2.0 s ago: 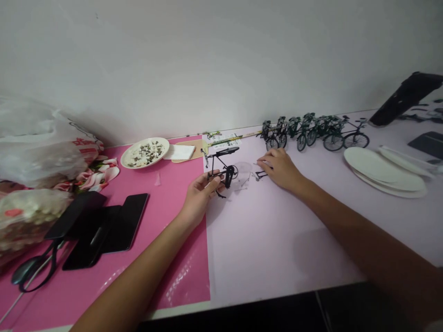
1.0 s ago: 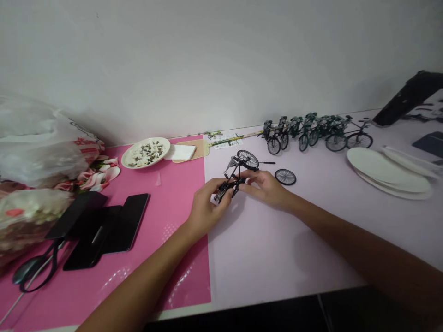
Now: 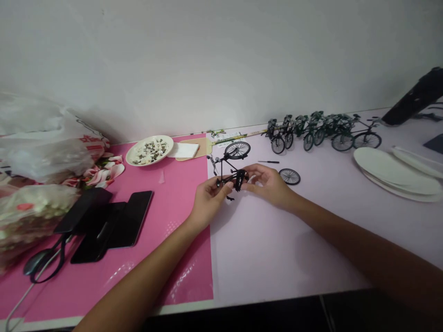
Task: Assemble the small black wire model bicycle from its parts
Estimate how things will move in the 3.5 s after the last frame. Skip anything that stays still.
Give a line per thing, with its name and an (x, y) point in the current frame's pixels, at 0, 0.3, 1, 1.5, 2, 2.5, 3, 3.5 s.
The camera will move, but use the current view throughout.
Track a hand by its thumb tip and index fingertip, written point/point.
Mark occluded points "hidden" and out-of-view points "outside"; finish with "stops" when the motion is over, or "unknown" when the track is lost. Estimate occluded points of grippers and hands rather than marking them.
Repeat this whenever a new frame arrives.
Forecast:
small black V-shaped bicycle part: (265, 175) (265, 175) (265, 175) (265, 175) (265, 174) (266, 173) (271, 171) (275, 169)
left hand: (236, 182)/(233, 178) (235, 182)/(232, 179) (234, 180)/(231, 180) (232, 180)/(230, 178) (225, 176)/(226, 175) stops
right hand: (241, 187)/(239, 172) (240, 188)/(242, 175) (243, 180)/(249, 172) (260, 158)/(261, 157) (264, 175)/(262, 169) (265, 174)/(262, 175) (273, 165)/(270, 168) (273, 178)/(273, 174)

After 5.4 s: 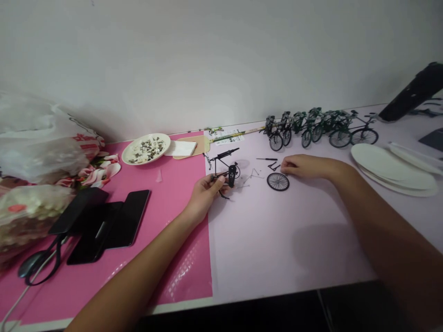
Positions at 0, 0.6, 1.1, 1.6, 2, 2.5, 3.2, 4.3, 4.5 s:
right hand: (278, 170)/(286, 172) (273, 181)/(284, 174) (280, 180)/(283, 174) unknown

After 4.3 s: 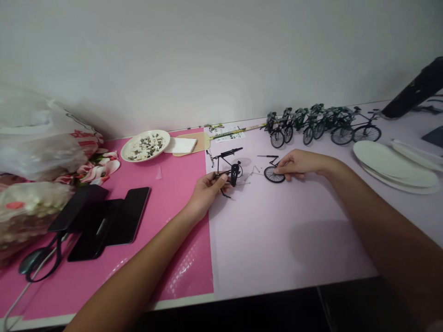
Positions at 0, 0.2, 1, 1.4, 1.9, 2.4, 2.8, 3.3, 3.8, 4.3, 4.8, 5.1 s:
small black spoked wheel: (274, 174) (274, 174) (275, 174) (273, 175) (273, 180) (262, 169) (258, 169) (252, 168) (249, 169) (248, 167) (243, 171) (245, 169)
right hand: (272, 175)/(280, 178) (272, 175)/(281, 178) (270, 176)/(283, 173) (269, 174)/(278, 171) (270, 184)/(275, 174) (259, 177)/(257, 173) (252, 173)/(251, 172) (246, 173)/(245, 169) (242, 170)/(239, 168) (242, 168)/(238, 167) (240, 173)/(236, 170) (241, 171)/(239, 168)

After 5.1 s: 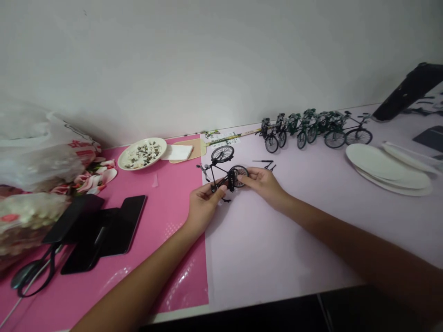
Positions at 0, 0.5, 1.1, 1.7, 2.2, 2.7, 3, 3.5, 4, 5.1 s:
small black spoked wheel: (238, 176) (242, 177) (238, 182) (239, 183) (240, 181) (241, 177) (241, 178) (237, 181) (236, 183) (233, 185)
right hand: (236, 177)/(234, 174) (238, 180)/(240, 176) (235, 184)/(235, 181) (234, 180)/(234, 182) (235, 179)/(234, 182) (237, 174)/(236, 167) (237, 175)/(235, 168) (234, 179)/(234, 180) (234, 181)/(234, 172) (234, 187)/(235, 175)

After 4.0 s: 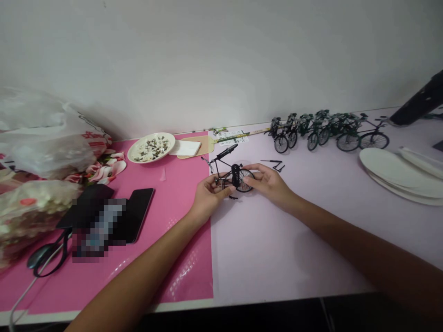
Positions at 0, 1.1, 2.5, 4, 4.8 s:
black model bicycle frame with front wheel: (226, 170) (227, 170) (227, 169) (217, 166) (215, 167)
small black spoked wheel: (244, 181) (241, 183) (240, 182) (230, 177) (227, 176)
left hand: (238, 187)/(230, 175) (239, 187)/(231, 175) (239, 185)/(234, 177) (230, 178)/(223, 171) (227, 177)/(221, 171)
right hand: (243, 179)/(242, 170) (242, 185)/(243, 174) (242, 185)/(244, 176) (256, 176)/(256, 181) (263, 169)/(254, 166)

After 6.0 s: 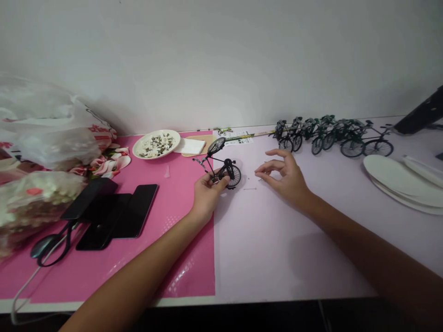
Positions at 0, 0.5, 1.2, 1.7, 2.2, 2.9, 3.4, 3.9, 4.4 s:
black model bicycle frame with front wheel: (219, 165) (220, 164) (227, 167) (229, 169) (232, 168) (232, 169) (228, 168) (228, 169) (219, 163)
small black spoked wheel: (232, 175) (235, 175) (241, 178) (243, 179) (244, 180) (245, 182) (245, 178) (241, 181) (234, 174)
left hand: (231, 176)/(224, 170) (233, 177)/(226, 170) (241, 181)/(236, 178) (242, 183)/(238, 179) (244, 184)/(241, 176) (244, 185)/(239, 177) (246, 189)/(234, 173) (246, 187)/(235, 174) (236, 180)/(223, 168)
right hand: (257, 175)/(265, 157) (251, 184)/(252, 172) (243, 196)/(240, 182) (241, 194)/(236, 186) (243, 194)/(239, 183) (245, 188)/(254, 173) (247, 185)/(259, 170) (245, 184)/(253, 175) (289, 144)/(283, 148)

